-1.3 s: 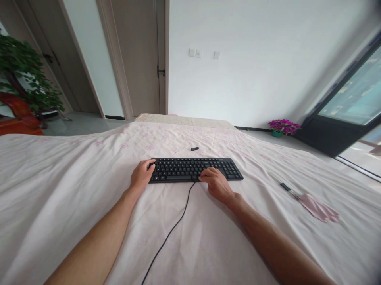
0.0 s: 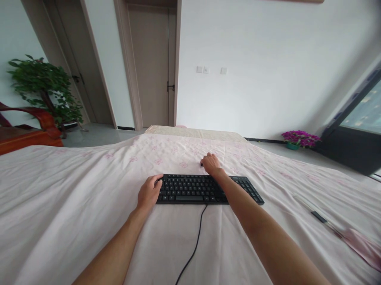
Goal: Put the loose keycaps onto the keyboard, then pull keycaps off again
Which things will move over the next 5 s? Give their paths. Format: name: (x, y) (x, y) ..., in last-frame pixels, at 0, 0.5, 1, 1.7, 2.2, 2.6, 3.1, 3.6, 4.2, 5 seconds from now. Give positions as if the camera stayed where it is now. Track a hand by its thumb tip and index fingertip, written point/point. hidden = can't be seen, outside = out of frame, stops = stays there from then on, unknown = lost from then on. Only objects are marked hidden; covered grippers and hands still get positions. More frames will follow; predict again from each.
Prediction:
black keycap: (202, 165) (200, 165) (204, 185) (223, 186) (210, 197) (206, 203) stops
left hand: (160, 181)/(162, 176) (160, 181)/(163, 176) (160, 182)/(163, 176) (161, 183)/(163, 177) (166, 182)/(169, 177) (197, 203)/(199, 190) (198, 206)/(203, 196) (198, 205)/(202, 197) (195, 205)/(204, 198) (198, 203)/(199, 195)
right hand: (202, 163)/(200, 165) (202, 165)/(199, 161) (203, 186)/(200, 180) (221, 186)/(219, 182) (209, 196)/(204, 191) (204, 199)/(200, 198) (202, 203)/(200, 204) (203, 205)/(201, 205) (202, 205)/(201, 206) (203, 202)/(201, 203)

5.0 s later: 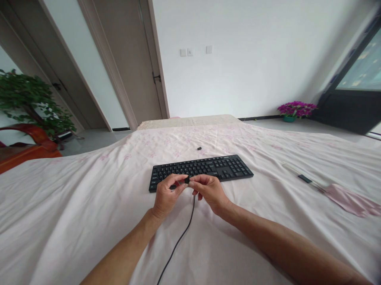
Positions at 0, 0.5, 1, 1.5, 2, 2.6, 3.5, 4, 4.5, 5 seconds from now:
black keycap: (187, 180) (187, 183) (187, 185) (187, 186) (189, 186) (210, 176) (210, 178) hidden hidden hidden
left hand: (186, 184)/(187, 177) (188, 185)/(186, 180) (187, 188)/(186, 183) (186, 189)/(187, 182) (188, 192)/(188, 181) (155, 172)/(157, 167) (157, 173)/(160, 169) (157, 173)/(161, 169) (156, 172)/(159, 168) (155, 171)/(158, 168)
right hand: (189, 182)/(189, 183) (190, 183)/(191, 186) (191, 186)/(189, 190) (191, 187)/(190, 189) (191, 186)/(190, 186) (213, 177)/(209, 175) (213, 178)/(210, 180) (219, 184)/(211, 183) (217, 167)/(210, 167) (201, 147)/(199, 148)

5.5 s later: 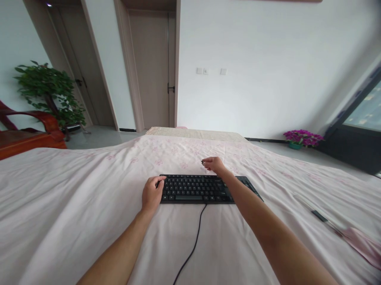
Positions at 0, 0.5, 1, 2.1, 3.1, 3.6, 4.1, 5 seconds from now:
black keycap: (203, 162) (203, 176) (206, 186) (227, 197) (227, 198) hidden hidden hidden
left hand: (162, 181)/(165, 178) (162, 182)/(165, 179) (162, 182)/(166, 179) (162, 183)/(166, 180) (162, 184)/(165, 180) (160, 183)/(163, 178) (161, 180)/(163, 176) (170, 186)/(169, 176)
right hand: (205, 165)/(203, 162) (205, 181)/(202, 174) (208, 191)/(204, 186) (229, 199)/(226, 199) (235, 202)/(224, 203) (244, 199)/(230, 195) (260, 188)/(257, 183) (251, 188)/(250, 182)

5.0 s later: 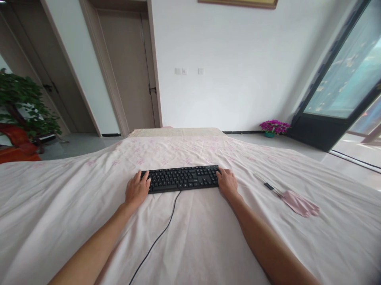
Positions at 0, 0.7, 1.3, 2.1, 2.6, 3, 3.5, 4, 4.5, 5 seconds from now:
left hand: (149, 180)/(148, 172) (169, 193)/(171, 180) (135, 182)/(135, 179) (136, 184)/(139, 180) (134, 183)/(139, 179) (134, 184)/(138, 179) (136, 183)/(139, 181) stops
right hand: (218, 172)/(219, 168) (221, 170)/(219, 168) (225, 171)/(222, 170) (222, 173)/(220, 170) (222, 173)/(220, 170) (222, 173)/(220, 170) (225, 172)/(223, 171) stops

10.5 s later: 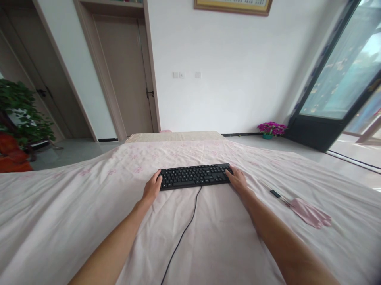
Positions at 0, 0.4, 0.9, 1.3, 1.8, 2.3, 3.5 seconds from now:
left hand: (160, 176)/(160, 171) (142, 191)/(142, 183) (128, 202)/(129, 193) stops
right hand: (227, 169)/(230, 165) (237, 178)/(240, 173) (239, 189)/(240, 185) stops

